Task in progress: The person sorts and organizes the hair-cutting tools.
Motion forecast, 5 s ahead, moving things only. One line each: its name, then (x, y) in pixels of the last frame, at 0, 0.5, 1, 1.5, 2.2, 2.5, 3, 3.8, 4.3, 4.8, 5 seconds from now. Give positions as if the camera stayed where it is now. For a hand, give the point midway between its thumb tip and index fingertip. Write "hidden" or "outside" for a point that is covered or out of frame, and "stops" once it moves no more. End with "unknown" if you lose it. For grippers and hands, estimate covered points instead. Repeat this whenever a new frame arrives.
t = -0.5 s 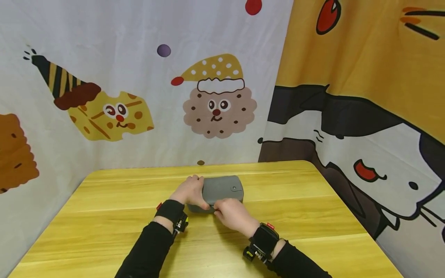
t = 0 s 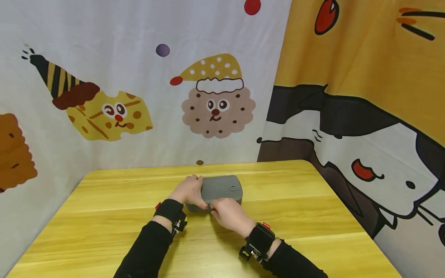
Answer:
left hand: (206, 192) (207, 192) (207, 192) (207, 193) (207, 193) (207, 193) (207, 192) (204, 192) (198, 195) (199, 198) (200, 199)
right hand: (212, 213) (213, 213) (217, 199) (216, 190) stops

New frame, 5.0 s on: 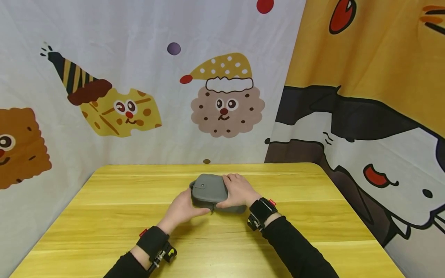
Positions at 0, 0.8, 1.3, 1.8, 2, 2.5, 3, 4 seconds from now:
left hand: (206, 197) (204, 212) (208, 216) (212, 216) (213, 215) (212, 213) (211, 209) (205, 209)

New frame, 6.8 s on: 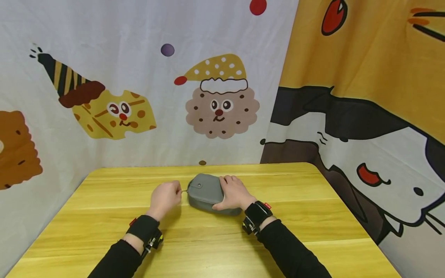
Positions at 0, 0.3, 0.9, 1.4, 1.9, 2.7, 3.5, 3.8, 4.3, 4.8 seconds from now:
gray zippered case: (216, 194) (216, 194) (217, 196) (224, 201) stops
left hand: (180, 194) (181, 192) (183, 193) (188, 198) (188, 200) (189, 200) (189, 195) (190, 192) (194, 188) (196, 186)
right hand: (217, 193) (217, 193) (220, 195) (227, 198) (224, 198) (204, 199) stops

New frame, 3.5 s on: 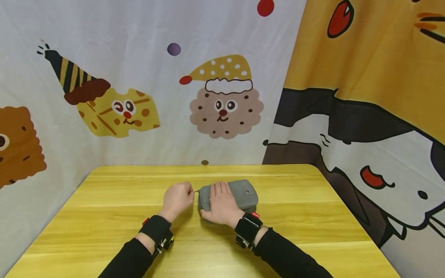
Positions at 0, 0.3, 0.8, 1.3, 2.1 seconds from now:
left hand: (192, 194) (194, 192) (197, 188) (199, 185) (204, 183)

